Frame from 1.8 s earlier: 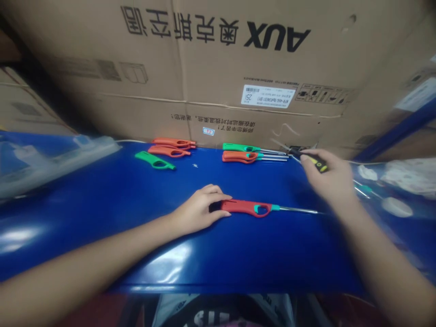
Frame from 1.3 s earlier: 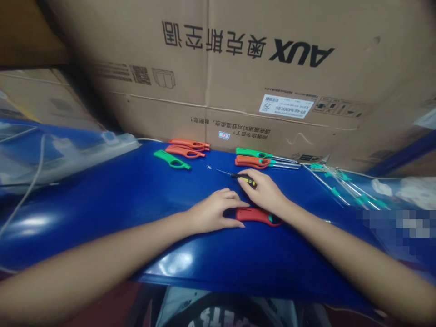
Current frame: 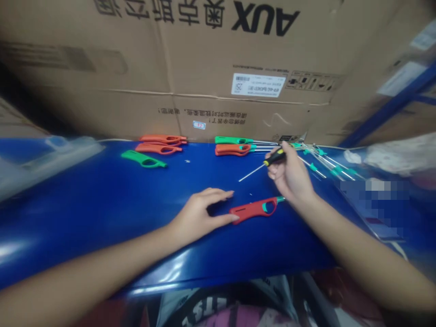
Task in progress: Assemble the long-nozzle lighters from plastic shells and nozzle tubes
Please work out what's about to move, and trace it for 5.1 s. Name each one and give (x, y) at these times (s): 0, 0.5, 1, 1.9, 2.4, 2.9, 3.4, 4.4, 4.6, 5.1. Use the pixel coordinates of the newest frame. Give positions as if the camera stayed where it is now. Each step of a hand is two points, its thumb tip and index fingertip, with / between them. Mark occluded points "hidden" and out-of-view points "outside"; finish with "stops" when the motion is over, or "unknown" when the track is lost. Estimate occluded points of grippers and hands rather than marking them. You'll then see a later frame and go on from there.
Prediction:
black and yellow screwdriver: (271, 160) (273, 164) (273, 165) (267, 172) (268, 172) (272, 181) (273, 188) (271, 184) (271, 185) (280, 179)
tiny silver screw: (239, 182) (251, 188) (244, 191) (230, 199) (230, 201) (236, 212) (237, 217) (237, 213) (238, 214) (244, 212)
left hand: (238, 221)/(237, 195) (234, 216)/(235, 197) (235, 229)/(239, 209) (231, 208)/(232, 201) (231, 205)/(232, 204) (235, 217)/(237, 217) (237, 222)/(239, 222) (237, 218)/(239, 216) (237, 219)/(240, 218) (238, 228)/(243, 203)
right hand: (281, 139)/(274, 154) (273, 146)/(273, 159) (271, 152)/(271, 160) (274, 156)/(265, 166) (275, 156)/(266, 165) (276, 178)/(280, 159) (273, 197)/(284, 169) (269, 190)/(280, 163) (266, 191)/(277, 163) (269, 190)/(290, 156)

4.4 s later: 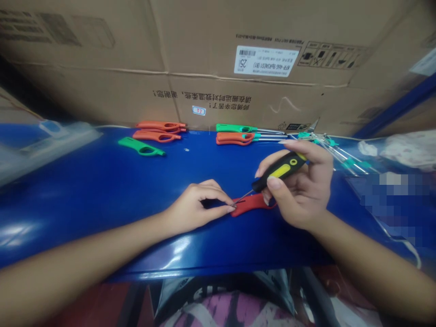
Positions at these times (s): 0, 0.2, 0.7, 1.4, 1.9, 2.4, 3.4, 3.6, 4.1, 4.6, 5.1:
black and yellow screwdriver: (272, 174) (272, 176) (284, 168) (281, 168) (274, 170) (276, 171) (270, 172) (267, 173) (263, 167) (264, 173) (270, 177)
tiny silver screw: (234, 205) (234, 207) (239, 205) (249, 204) (245, 202) (245, 201) (244, 203) hidden hidden hidden hidden
left hand: (234, 210)/(237, 209) (234, 211)/(238, 210) (235, 220)/(242, 195) (246, 209)/(251, 196) (249, 214)/(250, 197) stops
right hand: (270, 181)/(285, 149) (267, 183)/(282, 149) (270, 181)/(299, 140) (262, 181)/(289, 142) (259, 180)/(281, 143) (263, 181)/(284, 144) (256, 184)/(272, 149) (255, 186)/(268, 149) (259, 174)/(260, 146) (267, 177)/(259, 153) (272, 177)/(264, 148)

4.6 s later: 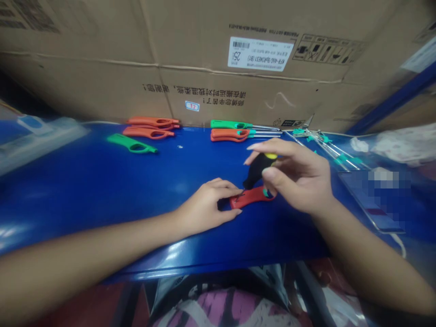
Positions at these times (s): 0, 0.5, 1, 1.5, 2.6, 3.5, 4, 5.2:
black and yellow screwdriver: (258, 169) (263, 173) (256, 170) (264, 176) (255, 170) (261, 176) (253, 173) (258, 181)
right hand: (260, 173)/(252, 149) (265, 173)/(256, 143) (266, 171)/(249, 146) (262, 177)/(255, 155) (267, 171)/(247, 151) (261, 174)/(251, 157) (264, 176)/(243, 155) (258, 181)/(250, 171)

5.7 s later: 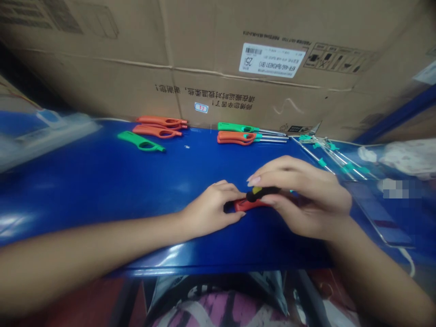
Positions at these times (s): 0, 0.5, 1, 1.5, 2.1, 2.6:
red long-nozzle lighter: (256, 203) (252, 194) (245, 149) (241, 125) (242, 127) (251, 141)
black and yellow screwdriver: (262, 192) (304, 147) (298, 138) (253, 170) stops
left hand: (244, 212)/(246, 209) (230, 204)/(241, 188) (232, 153)/(231, 146) (229, 125)/(229, 121) (229, 126)/(231, 119) (236, 139)/(242, 137)
right hand: (262, 195)/(251, 186) (286, 151)/(306, 133) (298, 132)/(306, 132) (248, 166)/(247, 163) (247, 170)/(245, 163) (248, 170)/(246, 164)

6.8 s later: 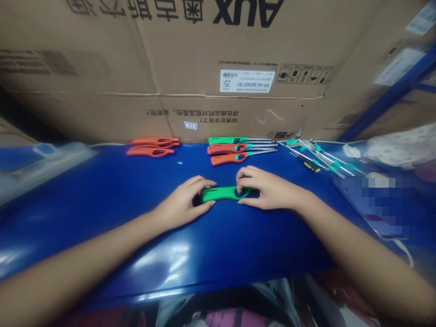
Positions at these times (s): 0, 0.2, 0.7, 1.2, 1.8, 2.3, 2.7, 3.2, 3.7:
green plastic shell half: (225, 193) (225, 191) (232, 210) (228, 217) (228, 210) stops
left hand: (213, 202)/(218, 188) (214, 202)/(216, 187) (213, 200)/(216, 186) (207, 197)/(204, 198) (213, 210)/(222, 200) (214, 205)/(222, 199) (220, 225)/(228, 199) (217, 224)/(229, 202) (216, 218)/(228, 204)
right hand: (240, 202)/(240, 197) (240, 195)/(239, 196) (243, 192)/(248, 200) (242, 206)/(240, 196) (243, 202)/(243, 200) (242, 203)/(244, 200) (288, 140)/(292, 147) (307, 157)/(307, 155) (302, 156)/(305, 155)

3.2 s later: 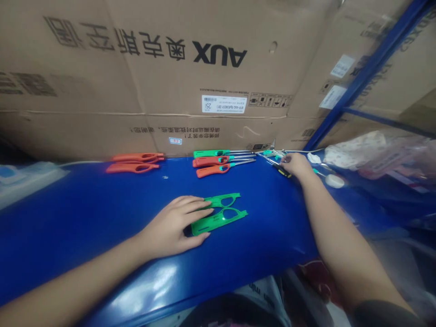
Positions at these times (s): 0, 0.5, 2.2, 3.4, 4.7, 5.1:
metal nozzle tube with wire: hidden hidden hidden (279, 157) (228, 194) (227, 199)
left hand: (206, 234)/(216, 212) (205, 228)/(215, 214) (203, 230)/(209, 218) (203, 230)/(209, 218) (201, 202)/(200, 197) (200, 203)/(201, 203)

